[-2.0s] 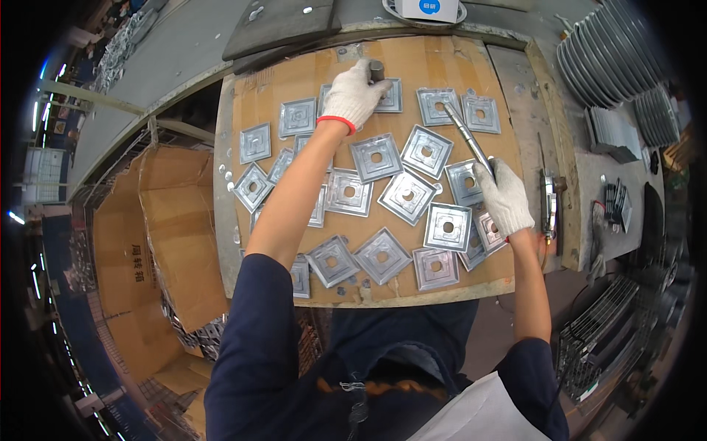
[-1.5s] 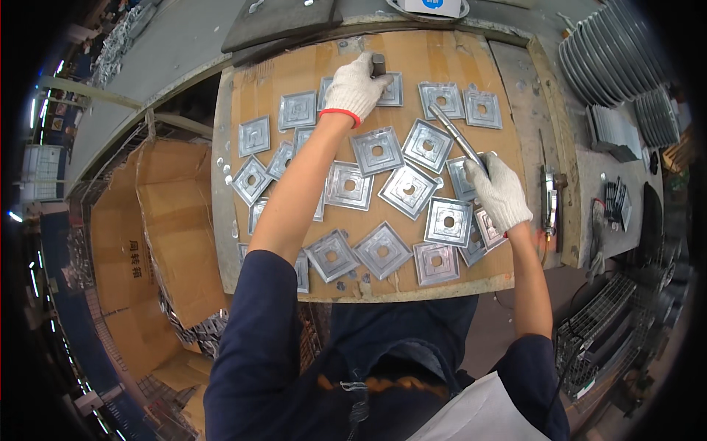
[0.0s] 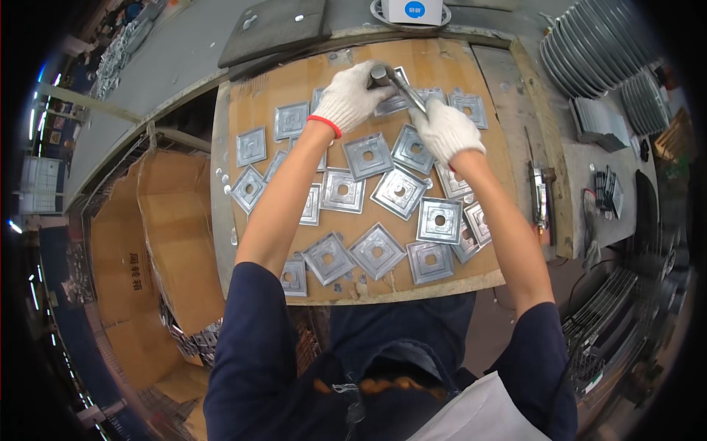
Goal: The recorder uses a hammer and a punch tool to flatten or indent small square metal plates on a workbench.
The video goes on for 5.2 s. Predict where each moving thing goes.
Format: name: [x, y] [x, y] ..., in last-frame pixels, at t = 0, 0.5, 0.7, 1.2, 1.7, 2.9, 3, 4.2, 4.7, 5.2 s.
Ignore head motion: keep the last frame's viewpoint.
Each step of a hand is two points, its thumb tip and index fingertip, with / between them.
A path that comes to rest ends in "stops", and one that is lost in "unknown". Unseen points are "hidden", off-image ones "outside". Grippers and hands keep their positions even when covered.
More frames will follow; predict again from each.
short dark metal punch: [379, 76] [310, 82] [316, 84] [321, 85] [321, 85] [273, 104] [272, 105] [281, 101] [258, 85] [251, 115]
long steel striking rod: [411, 96] [438, 125] [428, 128] [409, 133] [329, 45] [406, 127] [400, 129] [292, 70] [361, 101] [367, 125]
left hand: [389, 91]/[377, 76] [326, 88]/[312, 84] [331, 90]/[316, 86] [334, 92]/[320, 87] [337, 92]/[323, 87] [288, 107]/[277, 105] [288, 108]/[276, 106] [295, 107]/[281, 105] [271, 90]/[257, 87] [265, 116]/[253, 116]
right hand: [410, 111]/[430, 116] [444, 147]/[457, 158] [437, 152]/[452, 161] [417, 152]/[436, 157] [337, 70]/[358, 72] [415, 150]/[429, 152] [412, 151]/[427, 154] [305, 97]/[332, 94] [370, 129]/[386, 131] [378, 147]/[394, 150]

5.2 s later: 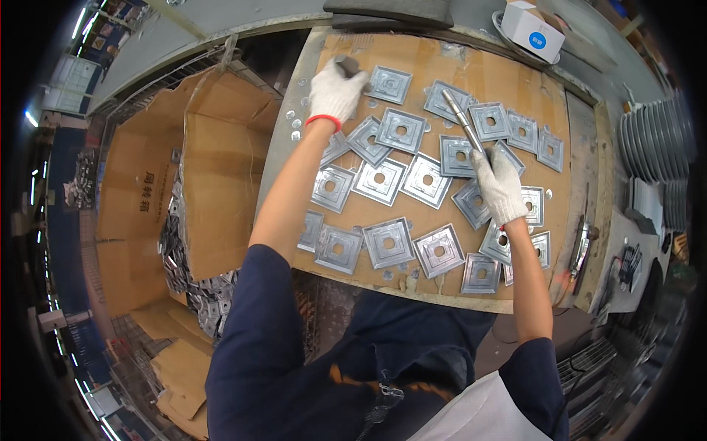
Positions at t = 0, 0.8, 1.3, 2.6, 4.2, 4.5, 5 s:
short dark metal punch: [348, 68] [380, 63] [392, 63] [326, 65] [327, 83] [333, 61] [331, 75]
long steel striking rod: [466, 127] [452, 129] [406, 52] [439, 93] [357, 58] [390, 111] [442, 104]
left hand: [364, 76]/[347, 71] [390, 74]/[375, 67] [399, 74]/[383, 67] [345, 72]/[331, 70] [343, 91]/[325, 90] [348, 70]/[332, 66] [355, 73]/[343, 70]
right hand: [473, 152]/[480, 160] [461, 150]/[471, 158] [410, 63]/[430, 66] [444, 112]/[462, 122] [368, 84]/[393, 85] [395, 128]/[416, 131] [453, 132]/[467, 141]

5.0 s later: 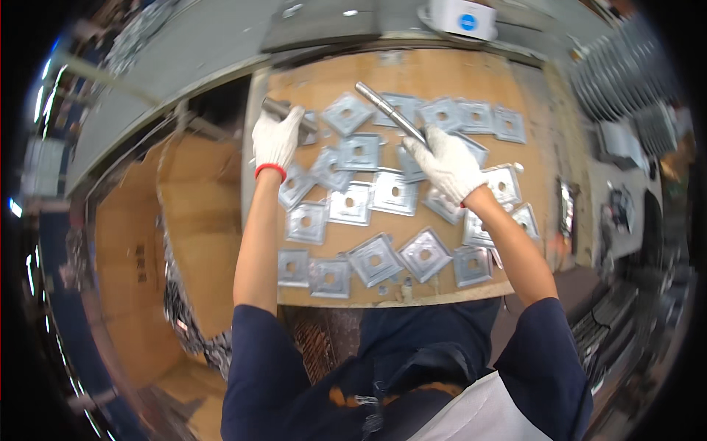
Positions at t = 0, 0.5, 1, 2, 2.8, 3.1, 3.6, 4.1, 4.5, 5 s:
short dark metal punch: [286, 115] [439, 134] [549, 168] stops
long steel striking rod: [395, 116] [551, 151] [557, 163] stops
square metal plate: [524, 223] [524, 223] [525, 227] [523, 235] [472, 262] [487, 284] [471, 223] [500, 182] [504, 173] [494, 172]
square metal plate: [424, 255] [424, 255] [424, 255] [424, 255] [424, 255] [424, 255] [424, 255] [424, 255] [450, 246] hidden
square metal plate: [374, 260] [374, 260] [374, 260] [374, 260] [374, 260] [374, 260] [374, 260] [392, 252] hidden hidden
square metal plate: [292, 268] [292, 268] [292, 268] [281, 255] [313, 256] [323, 260] [334, 265] hidden hidden hidden
left hand: [308, 106]/[297, 106] [540, 162]/[524, 156] [375, 200]/[343, 180] [284, 256]/[272, 253] [342, 274]/[290, 246] [339, 280]/[294, 246] [349, 287]/[307, 243] [385, 275]/[380, 220] [436, 266]/[436, 217] [427, 175]/[426, 125]
right hand: [412, 139]/[429, 143] [548, 165]/[555, 173] [507, 233]/[527, 204] [511, 242]/[530, 210] [463, 278]/[484, 236] [490, 300]/[490, 253] [478, 233]/[471, 195] [495, 199]/[508, 158] [498, 190]/[511, 148] [488, 191]/[505, 149]

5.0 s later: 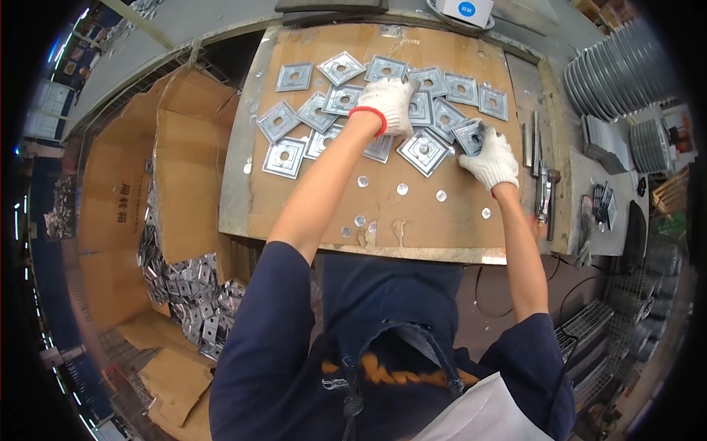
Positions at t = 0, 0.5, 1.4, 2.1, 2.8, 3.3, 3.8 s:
square metal plate: [416, 108] [393, 122] hidden hidden hidden hidden hidden
square metal plate: [471, 137] [443, 108] [436, 138] [417, 175] hidden hidden hidden
left hand: [405, 132]/[411, 89] [366, 144]/[387, 105] [373, 187]/[350, 140] [377, 163]/[356, 163] [230, 317]/[235, 285] [187, 238]/[199, 232] [144, 274]/[134, 264]
right hand: [465, 159]/[487, 125] [438, 134]/[456, 92] [432, 170]/[443, 121] [409, 170]/[423, 140] [296, 270]/[285, 233] [402, 201]/[395, 179] [466, 109]/[495, 94]

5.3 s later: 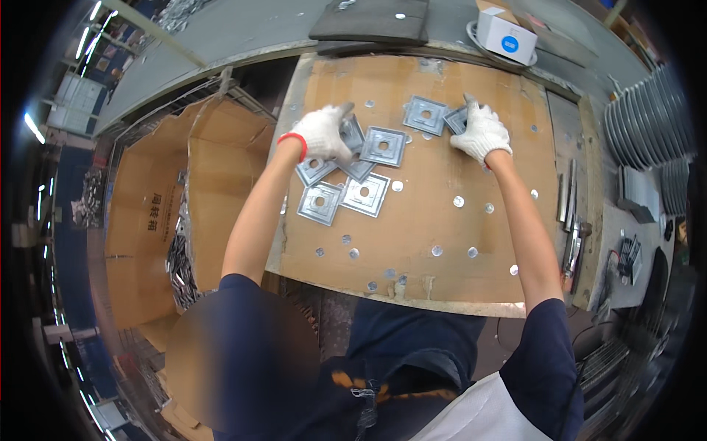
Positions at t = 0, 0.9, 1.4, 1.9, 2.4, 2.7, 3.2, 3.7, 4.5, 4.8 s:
square metal plate: [458, 120] [380, 135] [350, 143] [368, 184] [394, 180] [379, 171] [325, 198] [318, 227] hidden hidden
left hand: [343, 157]/[346, 105] [318, 210]/[328, 168] [329, 225]/[333, 181] [336, 194]/[322, 150] [327, 208]/[321, 150] [337, 222]/[332, 165] [311, 194]/[306, 195] [315, 227]/[319, 212] [234, 274]/[244, 270] [236, 276]/[248, 278]
right hand: [457, 139]/[470, 105] [390, 157]/[389, 113] [352, 165]/[359, 118] [376, 206]/[369, 156] [396, 210]/[401, 149] [376, 201]/[386, 135] [329, 218]/[328, 164] [323, 228]/[339, 192] [604, 196]/[612, 181] [611, 278]/[617, 275]

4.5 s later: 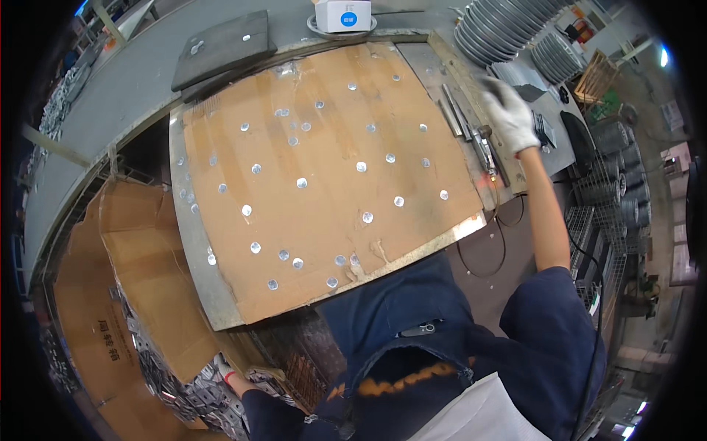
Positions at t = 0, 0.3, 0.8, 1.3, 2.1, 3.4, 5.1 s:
dirty gray wiping glove: [532, 151] [532, 148] [458, 95] [245, 160] [407, 101] [282, 349] [482, 93]
left hand: [210, 359]/[216, 350] [212, 359]/[224, 356] [202, 401]/[202, 402] [250, 322]/[242, 319] [282, 306]/[236, 291] [240, 328]/[218, 305] [385, 158]/[365, 134]
right hand: [484, 92]/[485, 79] [533, 156]/[538, 152] [453, 91]/[458, 88] [251, 171]/[242, 167] [420, 101]/[403, 89] [298, 330]/[275, 332] [476, 112]/[479, 93]

